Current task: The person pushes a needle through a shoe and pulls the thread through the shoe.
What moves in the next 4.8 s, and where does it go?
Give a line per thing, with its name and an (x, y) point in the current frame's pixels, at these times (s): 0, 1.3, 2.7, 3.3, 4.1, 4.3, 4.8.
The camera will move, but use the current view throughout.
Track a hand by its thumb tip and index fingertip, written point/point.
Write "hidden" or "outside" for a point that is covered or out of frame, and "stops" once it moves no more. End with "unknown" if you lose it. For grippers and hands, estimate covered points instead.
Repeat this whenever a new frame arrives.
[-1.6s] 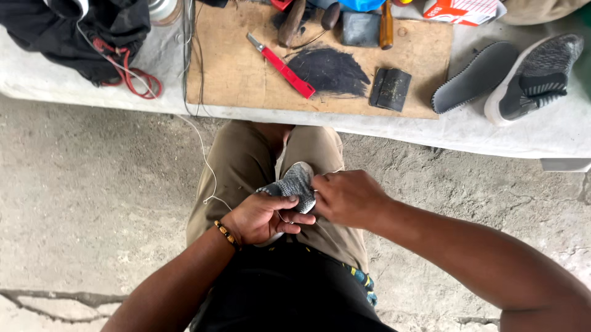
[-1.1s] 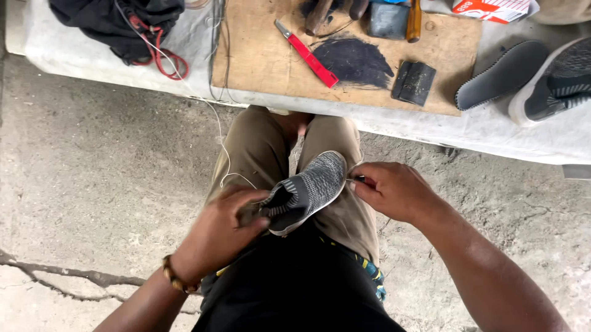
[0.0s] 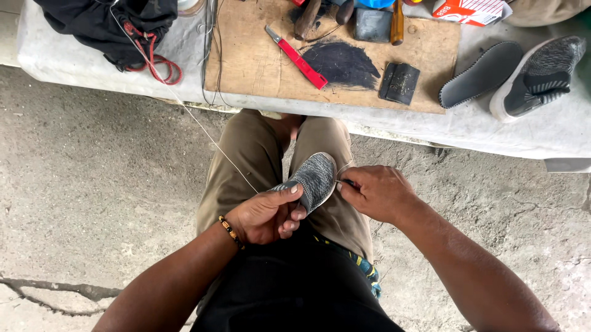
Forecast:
stitching awl with dark red handle: (349, 184) (342, 181) (371, 181) (347, 183) (369, 183) (423, 189) (369, 193)
long white thread: (220, 150) (222, 147) (227, 150) (175, 144) (215, 151) stops
left hand: (303, 187)/(302, 202) (318, 213)/(295, 220) (284, 202)/(292, 198) (174, 184)/(185, 174) (271, 203)/(273, 174) (269, 202)/(272, 174) (269, 197)/(271, 180)
right hand: (339, 185)/(342, 180) (333, 182)/(351, 188) (377, 162)/(363, 174) (327, 183)/(344, 174) (369, 187)/(355, 184) (436, 171)/(419, 149) (362, 175)/(355, 184)

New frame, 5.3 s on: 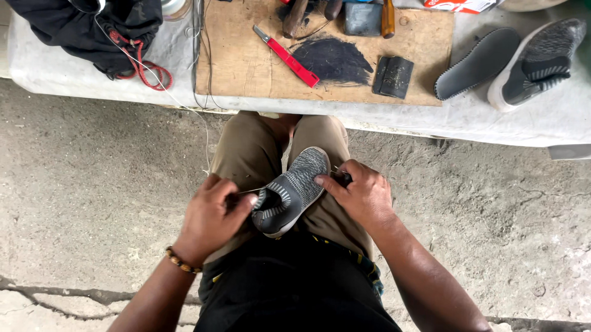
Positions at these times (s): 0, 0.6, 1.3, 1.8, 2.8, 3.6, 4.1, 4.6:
stitching awl with dark red handle: (342, 178) (362, 179) (343, 176) (336, 173) (334, 198) (326, 195) hidden hidden
long white thread: (207, 152) (206, 147) (205, 164) (213, 166) (221, 157) (219, 155) (216, 153) (215, 153)
left hand: (253, 198)/(239, 199) (239, 202)/(234, 185) (302, 205)/(292, 207) (300, 205)/(274, 220) (280, 188)/(288, 197) (300, 203)/(295, 214) (304, 200)/(302, 209) (299, 199)/(297, 207)
right hand: (318, 179)/(342, 177) (350, 163)/(349, 170) (328, 174)/(326, 161) (320, 171)/(318, 163) (335, 200)/(323, 185) (329, 199)/(332, 198) (323, 199)/(327, 194) (319, 196)/(324, 193)

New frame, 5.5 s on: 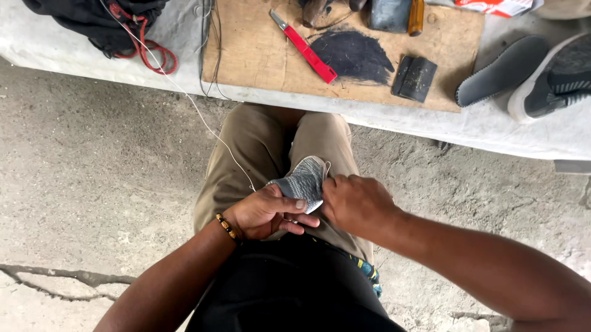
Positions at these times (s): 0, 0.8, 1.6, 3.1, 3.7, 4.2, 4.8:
grey knit shoe with white sole: (299, 186) (294, 202) (298, 200) (300, 195) (300, 194) (301, 197) (295, 203)
stitching awl with dark red handle: hidden (344, 190) (345, 194) (337, 189) (343, 191) (349, 193) (357, 195)
long white thread: (226, 147) (218, 167) (211, 161) (205, 155) (215, 154) (215, 154) (210, 156)
left hand: (308, 204)/(301, 212) (205, 221)/(216, 218) (283, 197)/(287, 209) (277, 203)/(282, 208) (281, 205)/(288, 211) (272, 213)/(287, 208) (248, 197)/(252, 176)
right hand: (324, 205)/(335, 197) (338, 195)/(338, 186) (334, 199)/(336, 191) (332, 193)/(337, 187) (336, 193)/(331, 203) (322, 196)/(346, 188) (354, 188)/(350, 178)

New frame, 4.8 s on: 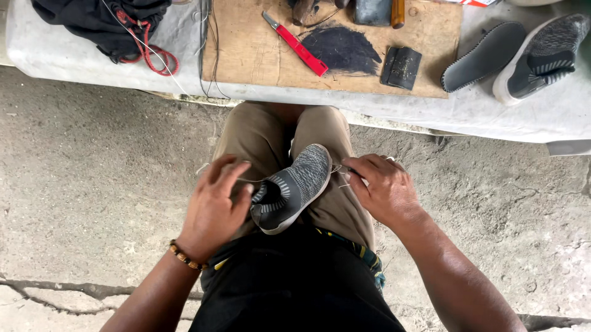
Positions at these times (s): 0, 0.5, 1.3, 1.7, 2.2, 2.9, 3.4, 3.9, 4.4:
grey knit shoe with white sole: (292, 188) (295, 186) (293, 186) (293, 185) (292, 188) (296, 180) (293, 174) stops
stitching awl with dark red handle: (352, 180) (359, 181) (343, 175) (363, 186) (340, 178) (351, 161) (347, 160) (340, 177) (341, 176)
left hand: (247, 183)/(249, 164) (266, 193)/(272, 167) (266, 185)/(273, 171) (260, 182)/(266, 172) (220, 178)/(206, 194) (285, 195)/(286, 193) (298, 178)/(287, 186) (295, 176)/(280, 184) (300, 176)/(291, 182)
right hand: (349, 173)/(345, 163) (355, 182)/(349, 174) (333, 177)/(334, 165) (353, 161)/(342, 180) (320, 174)/(343, 181) (336, 159)/(333, 145) (341, 164)/(339, 153) (336, 181)/(325, 162) (340, 178)/(329, 166)

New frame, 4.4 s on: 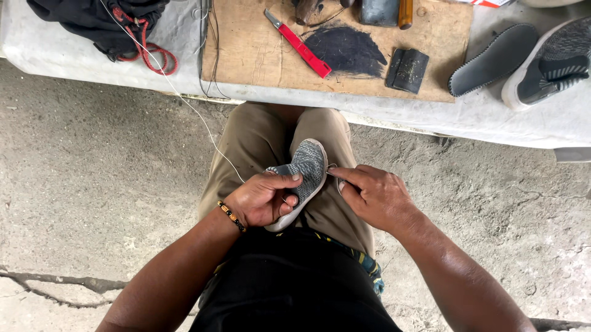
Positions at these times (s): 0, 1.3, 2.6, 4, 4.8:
long white thread: (215, 147) (216, 142) (219, 145) (219, 144) (164, 138)
left hand: (302, 180)/(293, 187) (256, 207)/(260, 187) (303, 196)/(291, 206) (280, 197)/(289, 193) (169, 173)/(182, 156)
right hand: (343, 183)/(331, 171) (338, 179)/(336, 164) (336, 191)/(354, 193) (331, 184)/(329, 186) (319, 182)/(337, 172)

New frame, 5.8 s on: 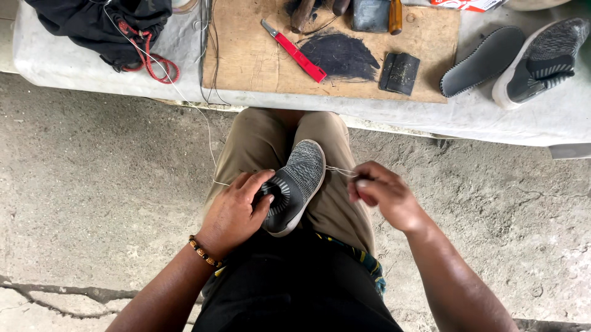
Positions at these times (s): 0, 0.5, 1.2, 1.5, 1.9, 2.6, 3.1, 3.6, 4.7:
stitching awl with dark red handle: (361, 180) (348, 175) (343, 184) (341, 180) (356, 179) hidden hidden (343, 197) (332, 189)
long white thread: (211, 148) (211, 147) (210, 148) (214, 147) (206, 149) (212, 150) (218, 150) stops
left hand: (270, 199)/(273, 171) (276, 193)/(279, 171) (277, 194)/(278, 178) (244, 191)/(229, 205) (251, 196)/(243, 182) (296, 205)/(293, 192) (297, 190)/(291, 195) (296, 184)/(285, 188) (312, 198)/(303, 201)
right hand: (360, 183)/(347, 176) (338, 172)/(340, 168) (320, 182)/(341, 180) (319, 180)/(345, 189) (332, 178)/(339, 171) (322, 158)/(317, 137) (319, 161)/(320, 145) (332, 201)/(330, 179) (340, 197)/(336, 191)

